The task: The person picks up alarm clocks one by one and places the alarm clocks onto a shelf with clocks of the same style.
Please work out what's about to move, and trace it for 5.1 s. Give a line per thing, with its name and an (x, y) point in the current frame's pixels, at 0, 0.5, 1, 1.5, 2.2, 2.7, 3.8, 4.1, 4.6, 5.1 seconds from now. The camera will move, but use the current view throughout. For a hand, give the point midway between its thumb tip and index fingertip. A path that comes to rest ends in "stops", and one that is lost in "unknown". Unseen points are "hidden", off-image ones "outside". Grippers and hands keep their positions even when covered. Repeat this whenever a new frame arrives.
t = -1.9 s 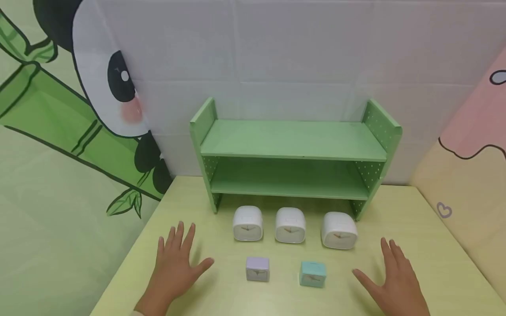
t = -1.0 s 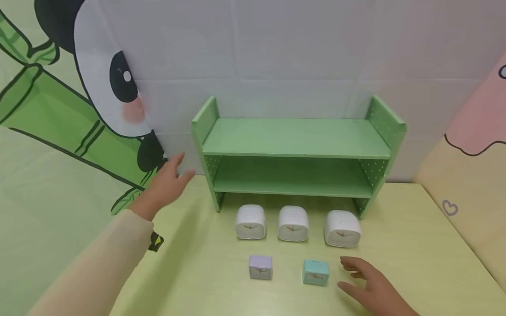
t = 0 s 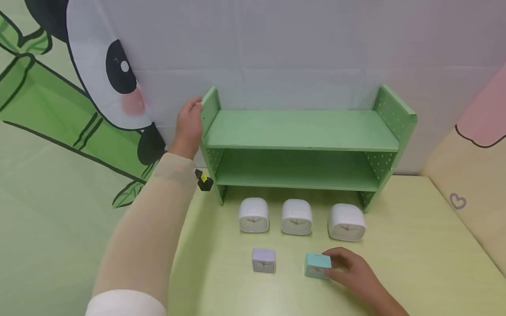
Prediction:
small teal square alarm clock: (318, 266) (319, 266) (320, 262) (313, 238) (296, 191) (288, 169) (263, 131) (257, 124) (249, 112) (252, 113)
right hand: (316, 261) (318, 262) (319, 256) (311, 234) (294, 187) (286, 165) (260, 125) (255, 116) (247, 104) (250, 106)

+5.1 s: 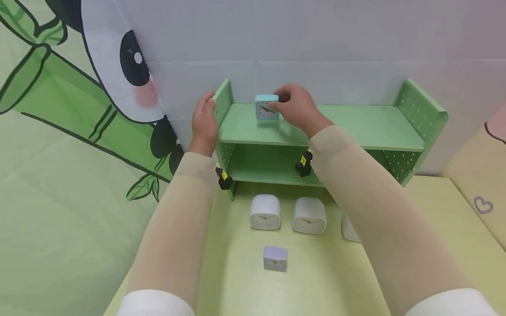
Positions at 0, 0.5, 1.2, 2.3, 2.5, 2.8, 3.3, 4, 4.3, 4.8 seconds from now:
right hand: (265, 101) (266, 106) (267, 103) (291, 183) (296, 202) (287, 224) (275, 244) (271, 253) stops

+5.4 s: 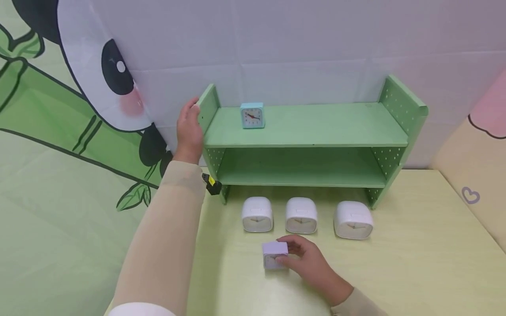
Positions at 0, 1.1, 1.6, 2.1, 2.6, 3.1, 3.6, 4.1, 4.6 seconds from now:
small purple square alarm clock: (275, 255) (321, 221) (363, 187) (373, 165) (367, 138) (361, 123) (353, 113) (350, 113) (345, 114)
right hand: (271, 249) (318, 216) (360, 182) (371, 161) (361, 134) (355, 118) (349, 105) (344, 104) (339, 106)

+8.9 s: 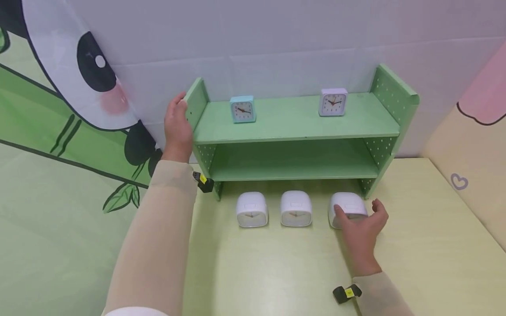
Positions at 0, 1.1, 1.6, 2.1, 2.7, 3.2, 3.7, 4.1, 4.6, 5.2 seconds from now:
white rounded alarm clock: (349, 211) (349, 207) (351, 206) (351, 202) (360, 193) (368, 174) (356, 160) (352, 154) (343, 148) (340, 147)
right hand: (348, 202) (342, 207) (345, 205) (344, 202) (352, 193) (360, 174) (349, 159) (345, 152) (334, 142) (331, 142)

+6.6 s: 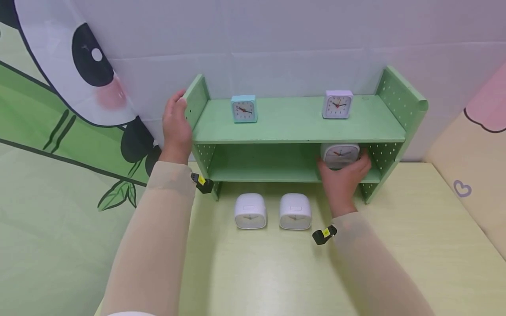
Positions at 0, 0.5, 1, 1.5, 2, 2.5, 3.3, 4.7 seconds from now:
white rounded alarm clock: (295, 212) (295, 212) (295, 212) (295, 212) (296, 211) (294, 210) (294, 210) (301, 196)
right hand: (334, 152) (335, 171) (310, 197) (297, 207) (288, 210) (285, 207) (285, 207) (291, 193)

